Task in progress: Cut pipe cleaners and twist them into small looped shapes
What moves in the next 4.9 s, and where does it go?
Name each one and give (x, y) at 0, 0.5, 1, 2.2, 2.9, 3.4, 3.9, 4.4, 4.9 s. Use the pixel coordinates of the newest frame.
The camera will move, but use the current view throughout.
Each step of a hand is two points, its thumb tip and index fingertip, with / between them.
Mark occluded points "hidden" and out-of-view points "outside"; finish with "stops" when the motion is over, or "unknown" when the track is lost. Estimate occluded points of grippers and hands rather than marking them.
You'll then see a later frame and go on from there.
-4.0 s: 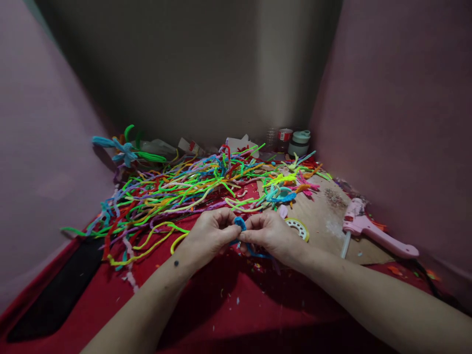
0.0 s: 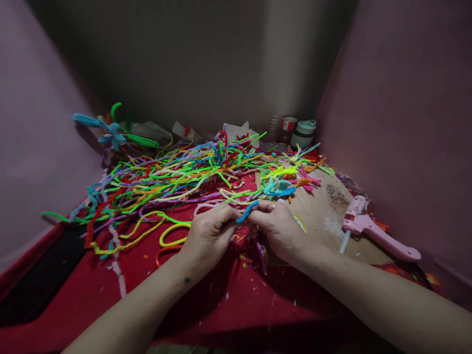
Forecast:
left hand: (241, 222)/(246, 222) (241, 219)/(245, 220) (244, 212)/(241, 219) (244, 217)/(240, 224) stops
right hand: (249, 219)/(252, 223) (250, 218)/(247, 221) (247, 218)/(249, 220) (241, 215)/(244, 214) (248, 202)/(248, 208) (244, 207)/(247, 209) (243, 212)/(242, 210) (242, 216)/(244, 213) (245, 214)/(247, 218)

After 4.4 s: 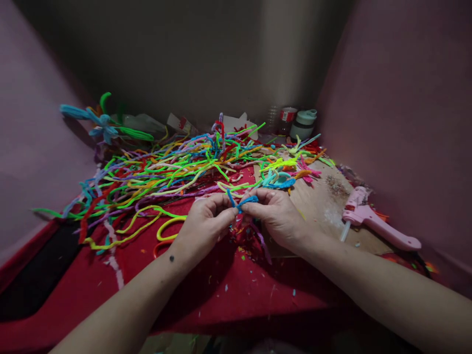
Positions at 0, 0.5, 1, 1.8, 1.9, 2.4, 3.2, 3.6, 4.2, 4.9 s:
left hand: (240, 211)/(236, 219) (242, 211)/(236, 220) (237, 210)/(234, 218) (243, 207)/(236, 216) (244, 207)/(236, 215) (242, 208)/(236, 215) (240, 209)/(242, 208) (242, 212)/(245, 211) (241, 204)/(240, 211) (241, 205)/(235, 209)
right hand: (239, 208)/(242, 206) (242, 206)/(244, 211) (241, 206)/(242, 211) (248, 192)/(249, 205) (248, 192)/(249, 204) (241, 205)/(243, 205) (244, 208)/(244, 202) (246, 211)/(247, 205) (243, 199)/(244, 204) (249, 187)/(247, 203)

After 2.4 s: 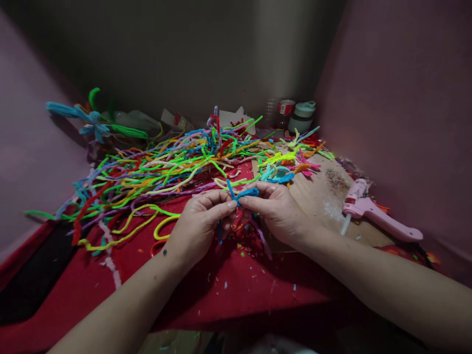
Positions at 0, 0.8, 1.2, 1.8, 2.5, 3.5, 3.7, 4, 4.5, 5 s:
left hand: (239, 204)/(234, 212) (238, 205)/(240, 205) (239, 208)/(242, 207) (238, 200)/(238, 208) (238, 201)/(233, 205) (240, 201)/(240, 200) (239, 203)/(238, 204) (241, 205)/(240, 207) (243, 203)/(243, 202) (242, 201)/(242, 210)
right hand: (238, 201)/(240, 200) (241, 204)/(242, 198) (243, 207)/(245, 201) (240, 194)/(241, 200) (246, 182)/(244, 198) (248, 181)/(245, 198) (249, 183)/(243, 186) (249, 182)/(251, 192) (243, 193)/(246, 206) (249, 184)/(251, 199)

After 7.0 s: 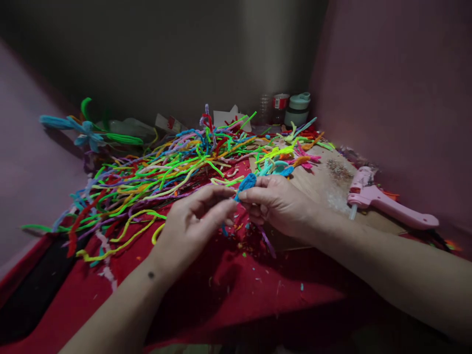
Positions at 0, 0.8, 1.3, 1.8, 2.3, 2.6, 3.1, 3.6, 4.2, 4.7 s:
short blue looped pipe cleaner: (243, 189) (244, 193) (244, 189) (274, 160) (280, 167) stops
long blue pipe cleaner: hidden hidden hidden hidden hidden hidden hidden (177, 164) (179, 168) (193, 137)
left hand: (232, 203)/(238, 199) (241, 205)/(245, 219) (245, 212)/(243, 225) (260, 176)/(249, 190) (222, 145)/(220, 153) (175, 166)/(178, 168) (181, 181)/(186, 181) (167, 172)/(168, 175) (182, 175)/(186, 174) (178, 177)/(184, 176)
right hand: (238, 200)/(249, 204) (238, 186)/(249, 205) (237, 189)/(245, 202) (221, 247)/(249, 249) (224, 240)/(247, 247) (224, 246)/(247, 252) (225, 242)/(250, 250) (222, 237)/(250, 248) (204, 184)/(182, 175) (204, 139)/(208, 148)

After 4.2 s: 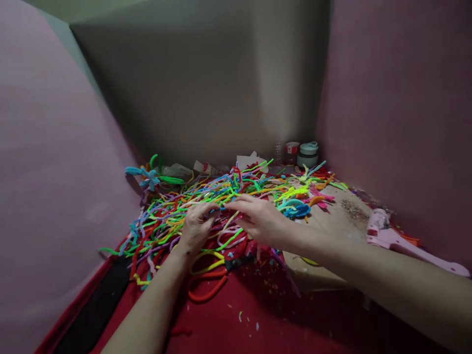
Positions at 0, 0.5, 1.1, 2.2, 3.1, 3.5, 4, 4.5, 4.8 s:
long blue pipe cleaner: (220, 207) (232, 185) (269, 133) (241, 200) (227, 206) (240, 187) (266, 211) stops
left hand: (219, 212)/(221, 211) (213, 212)/(217, 211) (248, 199)/(244, 191) (222, 200)/(222, 203) (183, 197)/(189, 198) (207, 199)/(205, 200) (250, 216)/(248, 214) (255, 221)/(251, 218) (258, 225)/(254, 223)
right hand: (240, 222)/(225, 214) (240, 187)/(242, 193) (267, 165)/(269, 169) (287, 178)/(285, 180) (277, 196)/(279, 193) (271, 203)/(268, 192) (260, 213)/(262, 219) (260, 217)/(262, 225) (262, 215)/(263, 221)

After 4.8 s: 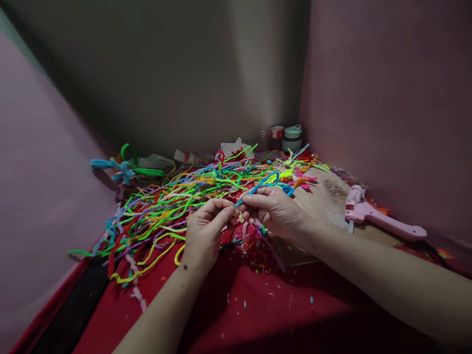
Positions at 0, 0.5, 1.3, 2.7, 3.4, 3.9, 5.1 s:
scissors with red and yellow handles: (180, 256) (211, 256) (203, 242) (213, 239) (214, 239) (216, 238) (185, 211)
left hand: (239, 209)/(235, 208) (198, 261)/(203, 257) (188, 259)/(189, 261) (196, 254)/(203, 252) (197, 254)/(206, 251) (202, 255)/(210, 251) (214, 228)/(202, 221)
right hand: (242, 199)/(244, 205) (244, 195)/(246, 200) (242, 198)/(243, 204) (241, 204)/(242, 209) (241, 203)/(242, 209) (239, 206)/(241, 211) (245, 193)/(250, 198)

